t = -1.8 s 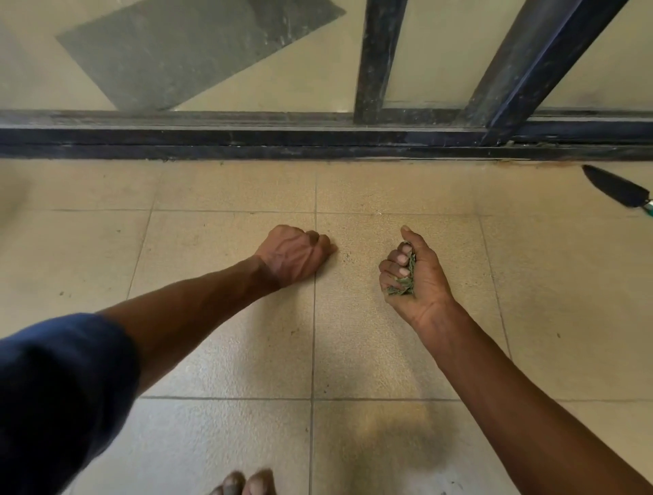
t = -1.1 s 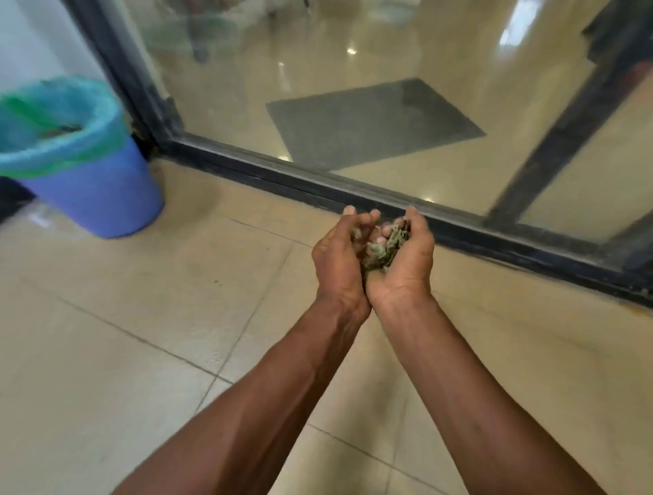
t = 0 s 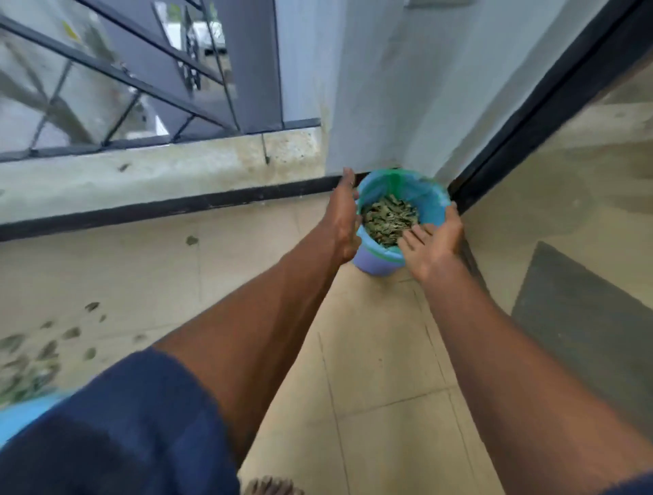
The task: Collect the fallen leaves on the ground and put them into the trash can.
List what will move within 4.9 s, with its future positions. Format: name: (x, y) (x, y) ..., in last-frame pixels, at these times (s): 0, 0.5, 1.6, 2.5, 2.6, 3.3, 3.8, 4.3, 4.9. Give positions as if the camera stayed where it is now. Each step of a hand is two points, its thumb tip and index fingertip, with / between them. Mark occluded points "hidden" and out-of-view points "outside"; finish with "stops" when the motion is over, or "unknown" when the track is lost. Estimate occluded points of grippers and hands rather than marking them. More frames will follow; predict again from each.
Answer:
light blue plastic basket: (22, 416) (22, 416) (22, 416) (8, 472) outside outside stops
pile of dry leaves with wrapper scrap: (26, 378) (26, 378) (26, 378) (26, 378) (26, 378) (26, 378) (26, 378) (26, 378) (24, 399)
left hand: (352, 170)/(381, 192) (309, 261)/(316, 255) outside outside outside outside outside (4, 455)/outside (13, 455)/outside
right hand: (443, 203)/(416, 222) (349, 287)/(346, 259) outside (3, 456)/outside (7, 487)/outside outside (183, 445)/(140, 420) (76, 381)/(67, 341) (9, 417)/outside

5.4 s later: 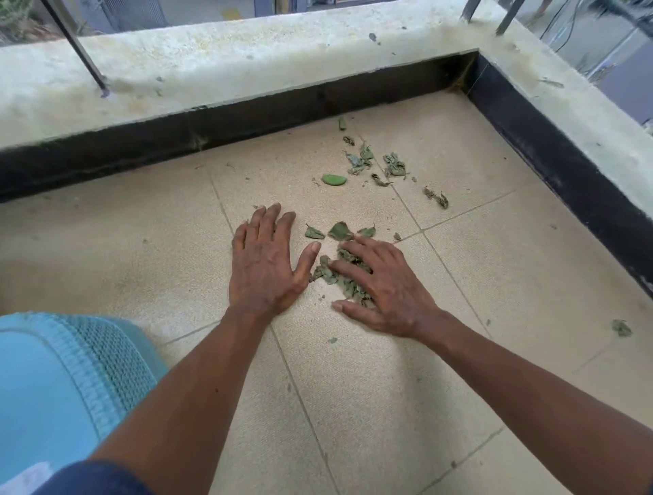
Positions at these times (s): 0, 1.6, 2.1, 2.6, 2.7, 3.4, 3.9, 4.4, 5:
pile of dry leaves with wrapper scrap: (349, 274) hidden hidden outside outside hidden hidden hidden hidden

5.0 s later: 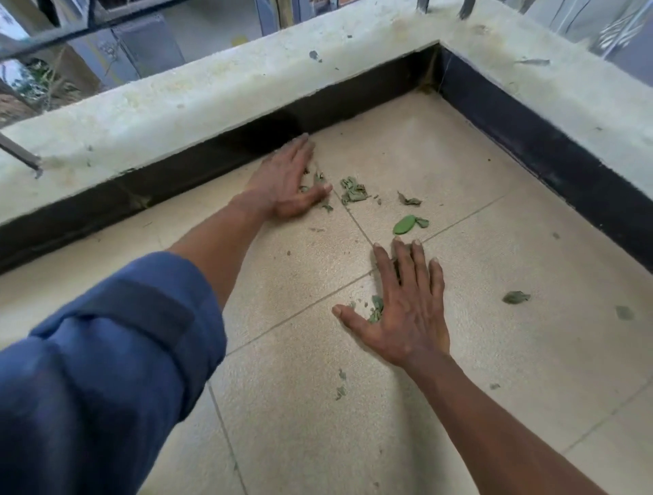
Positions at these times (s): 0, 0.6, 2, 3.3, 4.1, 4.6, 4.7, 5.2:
small bunch of dry green leaves: (337, 190) (371, 244) (398, 302) (393, 332) (511, 364) (493, 381) (496, 387) (579, 418)
bright green oval leaf: (404, 225) hidden (391, 283) hidden (427, 321) (429, 327) hidden hidden
left hand: (331, 183)/(313, 142) (425, 211)/(430, 171) (405, 292)/(389, 247) (316, 350)/(294, 310) (446, 372)/(423, 287) (446, 337)/(427, 311) (447, 326)/(426, 306) (473, 281)/(445, 304)
right hand: (338, 304)/(380, 242) (346, 294)/(402, 246) (440, 305)/(479, 264) (379, 317)/(394, 319) (509, 308)/(515, 342) (491, 328)/(497, 361) (492, 332)/(500, 367) (584, 365)/(599, 407)

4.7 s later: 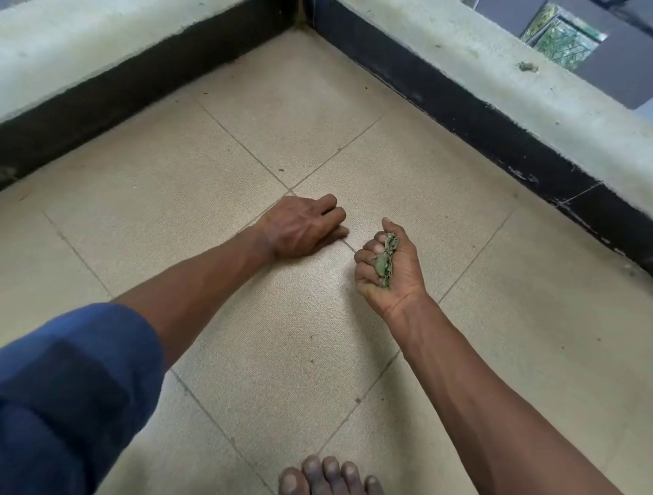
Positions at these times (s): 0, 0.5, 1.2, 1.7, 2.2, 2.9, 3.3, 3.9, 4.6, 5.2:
small bunch of dry green leaves: (386, 260) (438, 261) outside outside outside outside hidden hidden hidden hidden
pinch of leaf crumbs: hidden hidden hidden hidden hidden (302, 234) (302, 234) hidden hidden (405, 285)
left hand: (347, 228)/(330, 219) (358, 185)/(341, 210) unknown
right hand: (377, 219)/(383, 241) (437, 222)/(445, 245) outside outside unknown

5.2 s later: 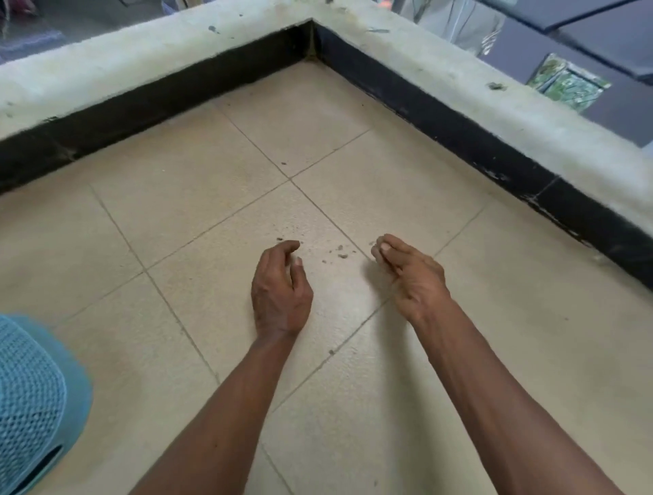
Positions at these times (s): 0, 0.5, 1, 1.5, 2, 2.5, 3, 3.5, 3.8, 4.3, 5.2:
pinch of leaf crumbs: (379, 247) outside hidden hidden hidden hidden hidden hidden hidden hidden hidden
left hand: (295, 260)/(296, 243) outside unknown
right hand: (379, 253)/(381, 242) outside unknown

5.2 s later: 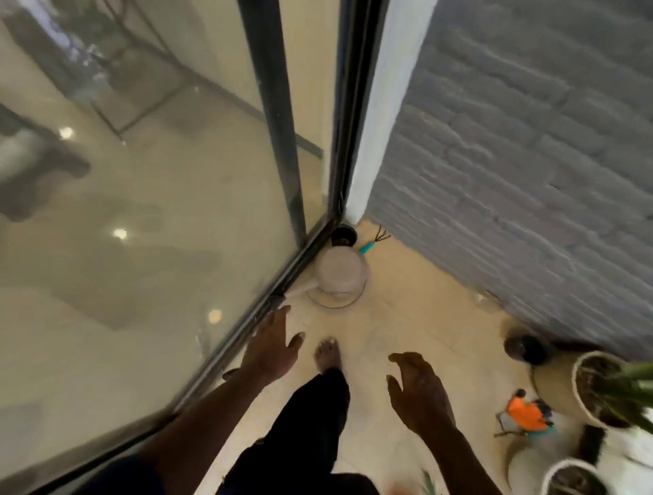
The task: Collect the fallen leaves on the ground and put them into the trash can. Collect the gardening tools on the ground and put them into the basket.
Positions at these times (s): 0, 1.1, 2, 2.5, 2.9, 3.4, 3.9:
beige watering can: (341, 272) (340, 265) (250, 375) outside outside outside outside
left hand: (303, 331)/(286, 308) (328, 299)/(329, 304) (186, 419)/(197, 416) unknown
right hand: (389, 381)/(390, 360) (357, 304)/(353, 300) (270, 392)/(255, 364) outside unknown

